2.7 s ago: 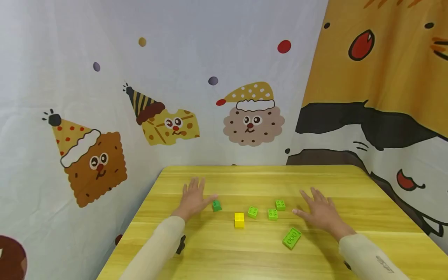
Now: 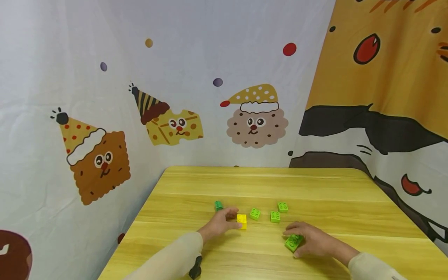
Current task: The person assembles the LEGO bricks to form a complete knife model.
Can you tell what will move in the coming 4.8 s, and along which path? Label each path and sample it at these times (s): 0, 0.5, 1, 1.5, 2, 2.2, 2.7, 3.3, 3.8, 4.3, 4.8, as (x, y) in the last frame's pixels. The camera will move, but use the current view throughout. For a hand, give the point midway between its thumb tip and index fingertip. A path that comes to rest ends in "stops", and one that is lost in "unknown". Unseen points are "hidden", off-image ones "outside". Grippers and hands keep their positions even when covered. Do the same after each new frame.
long lime green brick: (294, 242) (294, 242) (294, 242) (293, 241) (288, 234) (287, 232) (285, 230) (278, 218) (254, 211) (244, 214) (242, 216)
right hand: (290, 247) (289, 248) (289, 248) (289, 245) (283, 235) (283, 233) (282, 231) (278, 220) (257, 213) (250, 213) (247, 219)

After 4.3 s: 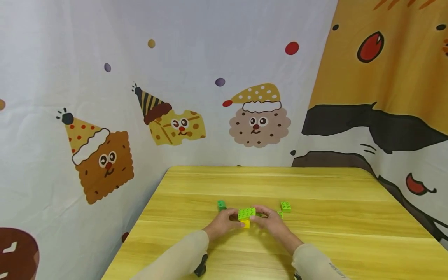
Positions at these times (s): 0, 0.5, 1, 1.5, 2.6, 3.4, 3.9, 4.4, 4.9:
small lime green square brick: (281, 215) (281, 215) (281, 215) (281, 215) (278, 216) (277, 214) (269, 209) (249, 210) (246, 212)
right hand: (253, 212) (250, 219) (251, 217) (251, 217) (281, 212) (282, 216) (273, 212) (251, 212) (248, 215)

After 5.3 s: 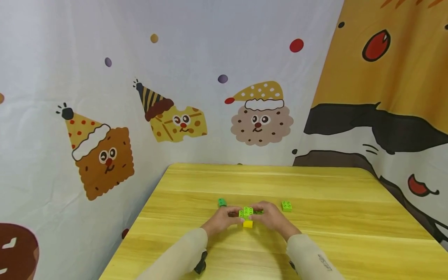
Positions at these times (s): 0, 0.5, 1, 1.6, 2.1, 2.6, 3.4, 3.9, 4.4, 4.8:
small lime green square brick: (259, 212) (259, 212) (259, 212) (259, 211) (261, 203) (250, 205) (249, 207) stops
right hand: (249, 214) (251, 213) (268, 210) (263, 214) (265, 205) (253, 206) (250, 210) (250, 211) (253, 210) (281, 203)

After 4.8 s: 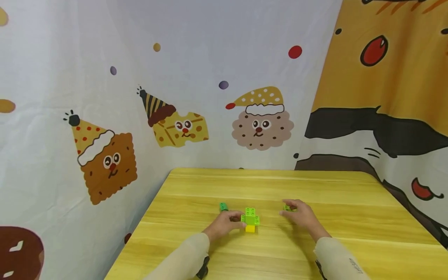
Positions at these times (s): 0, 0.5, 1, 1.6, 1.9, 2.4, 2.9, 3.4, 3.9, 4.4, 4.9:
small lime green square brick: (288, 208) (288, 210) (287, 211) (269, 204) (256, 205) (251, 207) stops
left hand: (247, 221) (247, 221) (247, 221) (248, 222) (248, 222) (248, 222) (249, 222) (249, 222) (248, 222) (229, 208) (224, 206)
right hand: (282, 207) (292, 209) (290, 213) (270, 205) (257, 207) (251, 210) (250, 211) (251, 211) (256, 213) (259, 222) (259, 222)

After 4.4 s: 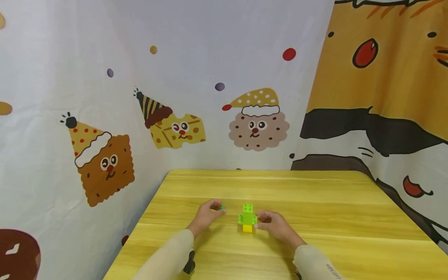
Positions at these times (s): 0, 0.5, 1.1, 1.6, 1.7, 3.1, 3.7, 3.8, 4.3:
dark green curved brick: (222, 208) (222, 207) (223, 207) (231, 196) (236, 195) (248, 204) stops
left hand: (226, 208) (221, 206) (223, 206) (232, 196) (236, 195) (249, 204) stops

